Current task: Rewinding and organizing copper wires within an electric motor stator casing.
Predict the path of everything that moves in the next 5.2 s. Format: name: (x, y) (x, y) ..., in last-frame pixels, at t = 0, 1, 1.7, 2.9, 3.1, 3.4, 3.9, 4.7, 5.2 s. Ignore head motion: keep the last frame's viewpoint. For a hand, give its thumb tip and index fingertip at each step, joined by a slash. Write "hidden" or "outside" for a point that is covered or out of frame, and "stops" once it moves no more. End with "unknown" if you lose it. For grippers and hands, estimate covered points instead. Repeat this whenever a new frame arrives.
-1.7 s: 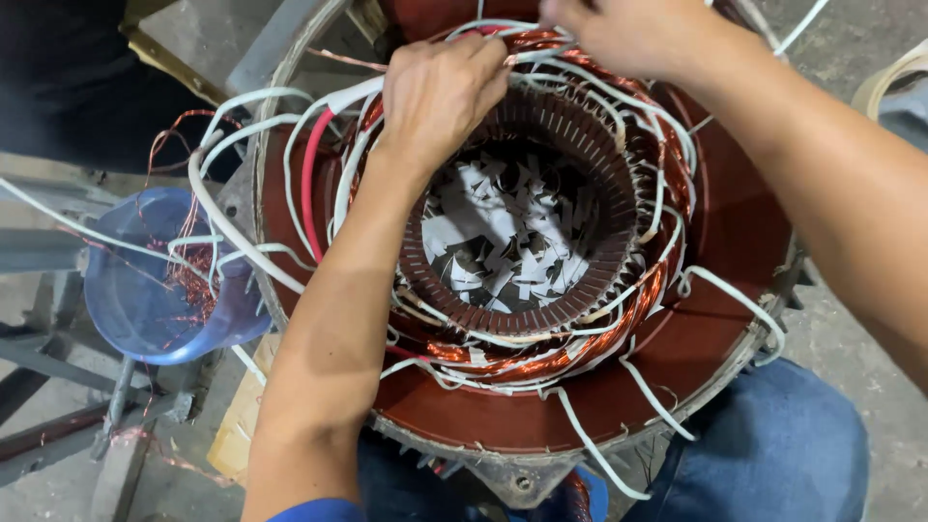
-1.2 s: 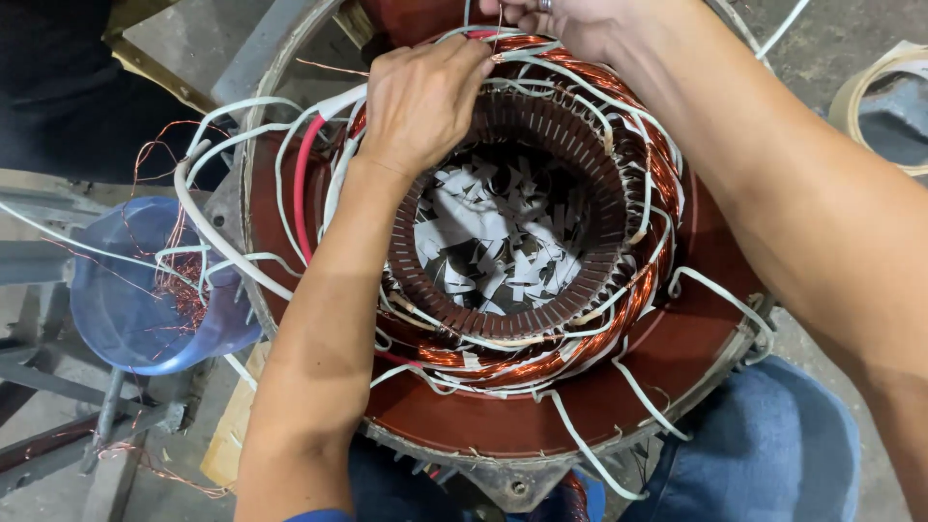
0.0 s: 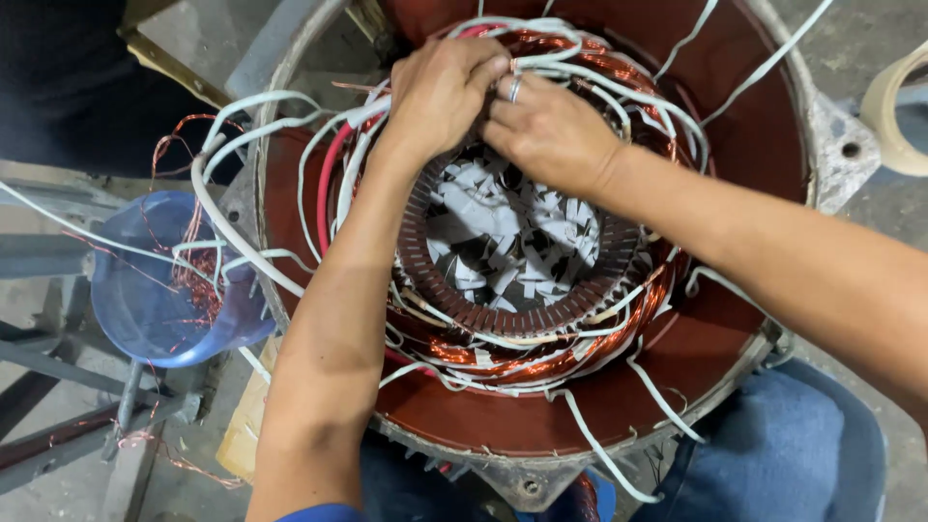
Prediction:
left hand: (496, 68)/(497, 74) (494, 67)/(490, 67) (496, 65)/(497, 64) (494, 75)/(501, 66) (493, 72)/(487, 72) (491, 75)/(479, 81) (495, 78)/(490, 84) stops
right hand: (502, 141)/(500, 133) (508, 56)/(526, 51) (517, 28)/(510, 21) (534, 48)/(529, 43) (517, 87)/(510, 69) (499, 64)/(529, 74) (540, 81)/(509, 78) (538, 76)/(514, 57) (520, 86)/(519, 79)

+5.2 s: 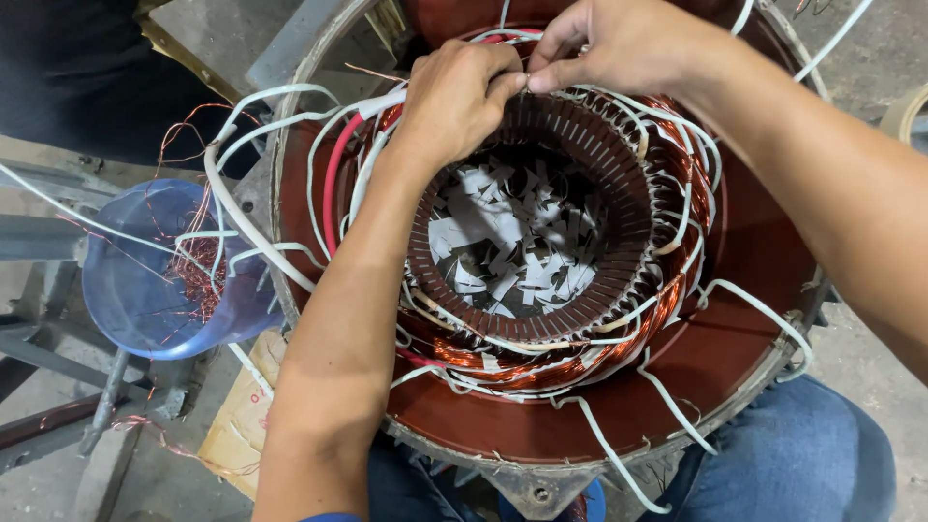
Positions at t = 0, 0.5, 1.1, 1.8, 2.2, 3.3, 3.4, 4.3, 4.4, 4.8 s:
black and yellow pliers: hidden hidden outside outside outside (628, 169) (616, 148) (633, 117) (623, 121) (574, 156)
red lead cable with white sleeve: (376, 106) (377, 109) (397, 83) (409, 80) (393, 66) (402, 87) (405, 90) (400, 98) stops
thin copper binding wire: (526, 80) (533, 82) (404, 50) (401, 56) (386, 39) (559, 68) (556, 68) (553, 78) (551, 75) (543, 62)
left hand: (513, 82)/(507, 84) (516, 81)/(509, 87) (583, 101)/(584, 80) (559, 63)/(556, 50) (523, 46)/(522, 43) (543, 68)/(538, 70) (541, 73)/(533, 74) (537, 83)/(531, 78) (537, 75)/(534, 54) (535, 67)/(535, 69)
right hand: (540, 88)/(538, 81) (551, 95)/(548, 74) outside outside outside (655, 150)/(646, 204) (637, 137)/(640, 193) (642, 102)/(674, 161) (633, 106)/(652, 162) (593, 181)/(595, 187)

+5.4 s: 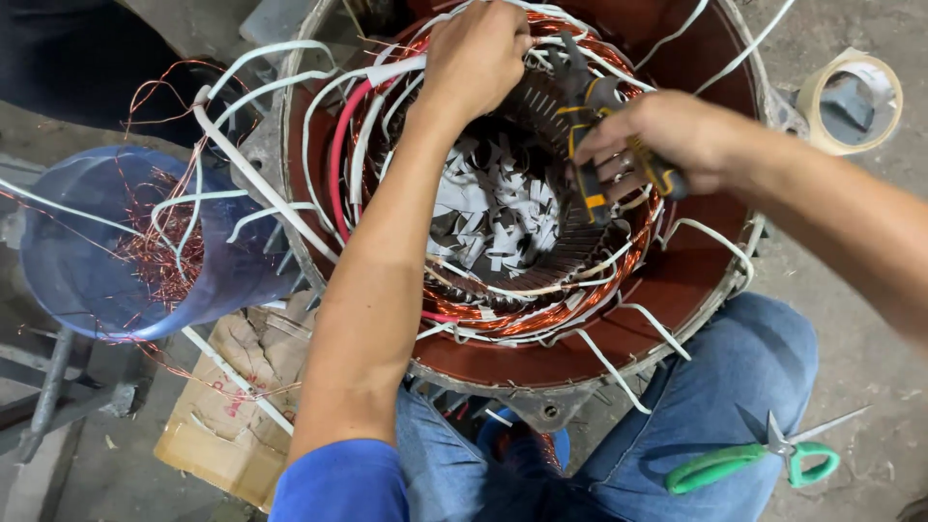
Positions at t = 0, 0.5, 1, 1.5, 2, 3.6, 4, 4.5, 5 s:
black and yellow pliers: (602, 128) (596, 113) (572, 116) (563, 113) (532, 98) hidden hidden hidden hidden
red lead cable with white sleeve: (389, 71) (391, 70) (391, 70) (395, 69) (389, 75) (417, 47) (380, 49) (367, 71) (375, 85)
thin copper binding wire: (536, 43) (537, 42) (533, 34) (534, 29) (523, 29) (462, 32) (496, 25) (494, 46) (509, 58)
left hand: (522, 40)/(516, 43) (523, 39)/(514, 48) (525, 35)/(515, 43) (522, 32)/(512, 39) (515, 30)/(513, 41) (437, 38)/(443, 27) (449, 61)/(434, 25) (476, 67)/(438, 54) (482, 69)/(488, 50)
right hand: (593, 138)/(579, 158) (588, 118)/(583, 148) (566, 143)/(557, 150) (554, 139)/(548, 137) (529, 146)/(512, 135) (784, 431)/(758, 427) (535, 48)/(527, 13) (511, 61)/(496, 45) (517, 72)/(500, 59)

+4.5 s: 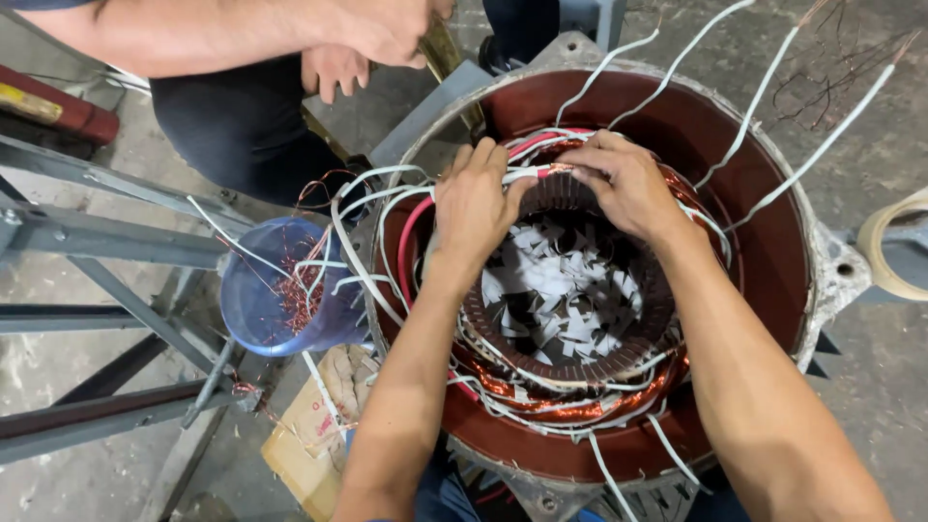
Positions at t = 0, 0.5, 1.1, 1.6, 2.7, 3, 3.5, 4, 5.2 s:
red lead cable with white sleeve: (447, 188) (448, 202) (451, 212) (444, 199) (472, 202) (468, 199) (461, 198) (452, 195) (468, 194)
thin copper binding wire: (560, 168) (570, 180) (557, 184) (560, 176) (583, 178) (577, 185) (558, 137) (552, 134) (588, 224)
left hand: (536, 189)/(504, 177) (537, 194)/(548, 176) (537, 190)/(540, 173) (533, 181)/(529, 148) (481, 188)/(485, 194) (480, 177)/(474, 183) (564, 52)/(554, 35) (559, 141)/(557, 145) (578, 186)/(589, 183)
right hand: (574, 182)/(560, 169) (573, 194)/(562, 181) (567, 191)/(555, 172) (567, 188)/(556, 166) (594, 192)/(592, 175) (591, 199)/(588, 184) (589, 193)/(583, 182) (581, 188)/(579, 177) (579, 179)/(576, 172)

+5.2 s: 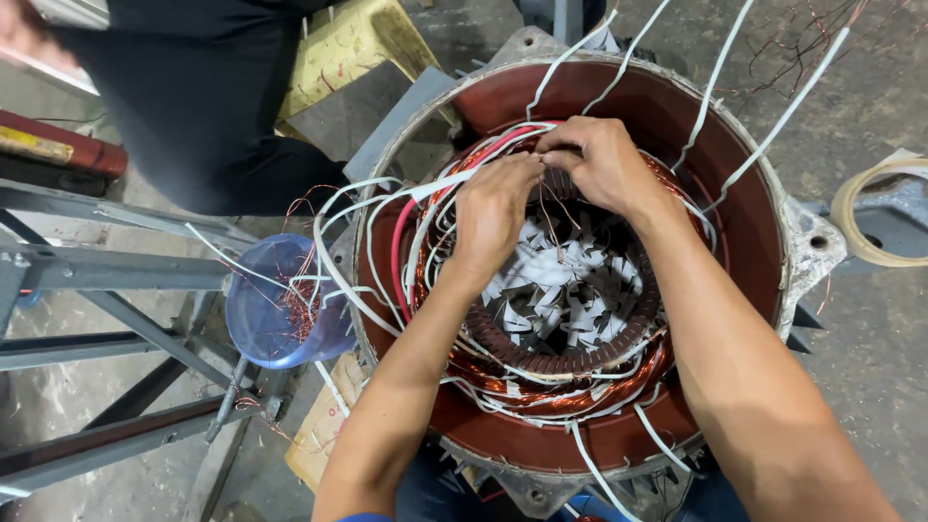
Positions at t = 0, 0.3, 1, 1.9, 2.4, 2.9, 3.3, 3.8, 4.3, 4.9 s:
thin copper binding wire: (554, 206) (525, 157) (540, 154) (543, 149) (546, 168) (533, 158) (533, 157) (538, 156) (539, 191) (536, 163)
left hand: (535, 169)/(546, 165) (506, 152)/(521, 141) (527, 161)/(527, 154) (509, 165)/(536, 142) (521, 160)/(526, 151) (524, 170)/(527, 159) (525, 170)/(526, 161) (528, 163)/(524, 165) (527, 161)/(535, 154) (537, 171)/(528, 166)
right hand: (542, 161)/(539, 153) (542, 161)/(537, 153) (554, 142)/(552, 138) (557, 141)/(544, 165) (557, 150)/(550, 150) (544, 159)/(530, 154) (552, 152)/(536, 151) (548, 151)/(542, 168) (535, 172)/(526, 178) (534, 178)/(525, 176)

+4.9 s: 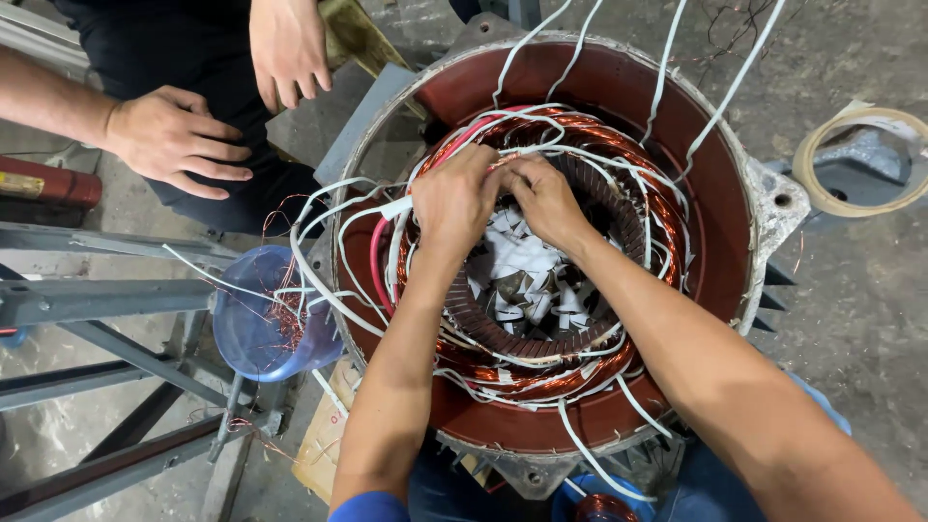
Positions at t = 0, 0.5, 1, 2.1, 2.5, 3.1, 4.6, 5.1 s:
thin copper binding wire: (506, 161) (505, 156) (488, 155) (500, 183) (506, 168) (510, 171) (508, 163) (504, 164)
left hand: (507, 169)/(497, 165) (491, 166)/(488, 154) (486, 168)/(484, 157) (487, 171)/(504, 147) (485, 173)/(505, 148) (500, 178)/(496, 162) (501, 175)/(502, 169) (495, 167)/(490, 169)
right hand: (506, 176)/(498, 174) (476, 148)/(494, 152) (473, 149)/(460, 132) (518, 223)/(500, 225) (512, 172)/(501, 187) (512, 146)/(513, 162) (516, 146)/(513, 157) (506, 179)/(503, 184)

